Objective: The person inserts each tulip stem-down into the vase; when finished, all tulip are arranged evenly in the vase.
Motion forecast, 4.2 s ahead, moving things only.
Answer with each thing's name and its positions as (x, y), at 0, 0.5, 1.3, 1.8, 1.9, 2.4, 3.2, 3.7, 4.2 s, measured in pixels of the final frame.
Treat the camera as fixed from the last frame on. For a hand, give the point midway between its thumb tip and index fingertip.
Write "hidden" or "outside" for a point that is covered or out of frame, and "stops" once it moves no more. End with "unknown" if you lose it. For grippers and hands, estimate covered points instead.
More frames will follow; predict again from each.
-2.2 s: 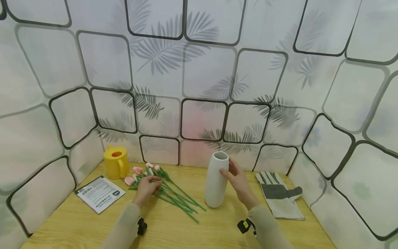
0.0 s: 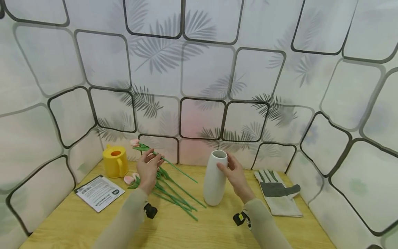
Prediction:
pink tulip: (162, 158) (162, 146) (171, 134) (177, 130) (178, 130) (189, 129) (208, 135) (212, 136) (223, 138)
left hand: (158, 151) (158, 139) (168, 129) (175, 127) (177, 127) (190, 125) (210, 135) (215, 140) (222, 145)

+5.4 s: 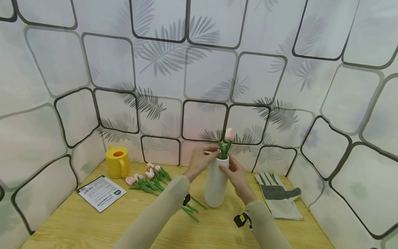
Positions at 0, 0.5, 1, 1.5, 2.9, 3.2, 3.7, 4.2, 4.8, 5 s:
pale pink-white tulip: (160, 191) (160, 191) (160, 191) (160, 191) (164, 192) (164, 191) (161, 184) (159, 177) (165, 156) (167, 152)
left hand: (219, 150) (208, 154) (190, 163) (169, 171) (158, 188) (158, 186) (156, 175) (155, 165) (159, 149) (160, 144)

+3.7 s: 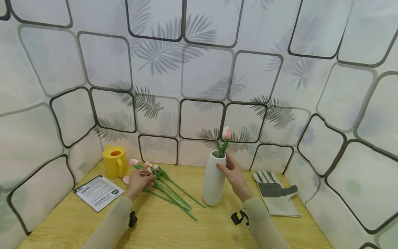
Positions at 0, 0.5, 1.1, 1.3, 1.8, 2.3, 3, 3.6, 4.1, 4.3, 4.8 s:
pale pink-white tulip: (157, 183) (155, 174) (158, 154) (160, 150) (164, 139) (174, 129) (190, 126) (202, 130) (209, 135) (212, 137) (216, 138)
left hand: (154, 175) (153, 164) (157, 148) (158, 143) (163, 132) (172, 122) (191, 120) (203, 128) (211, 137) (214, 141) (216, 145)

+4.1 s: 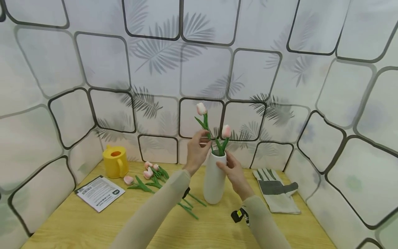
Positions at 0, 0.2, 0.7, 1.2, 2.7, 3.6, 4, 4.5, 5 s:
pale pink-white tulip: (209, 134) (212, 135) (216, 137) (217, 138) stops
left hand: (211, 136) (214, 139) (216, 144) (217, 145) (200, 154) (171, 177) (163, 179) (161, 185) (158, 188)

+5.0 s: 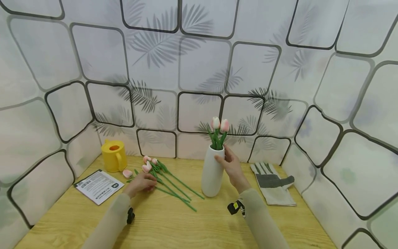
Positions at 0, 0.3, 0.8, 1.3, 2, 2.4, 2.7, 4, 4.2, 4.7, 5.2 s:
pink tulip: (154, 187) (154, 187) (153, 183) (152, 171) (152, 156) (157, 143) (159, 137) (179, 117) (187, 120) (207, 126) (219, 131)
left hand: (157, 182) (155, 183) (153, 178) (151, 165) (153, 150) (158, 139) (161, 133) (180, 116) (187, 118) (209, 130) (218, 139)

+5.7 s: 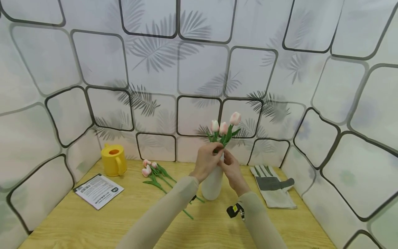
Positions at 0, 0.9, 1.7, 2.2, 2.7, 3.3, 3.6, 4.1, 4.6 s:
left hand: (224, 149) (224, 145) (213, 145) (195, 153) (176, 160) (164, 174) (162, 181) (162, 186) (164, 183)

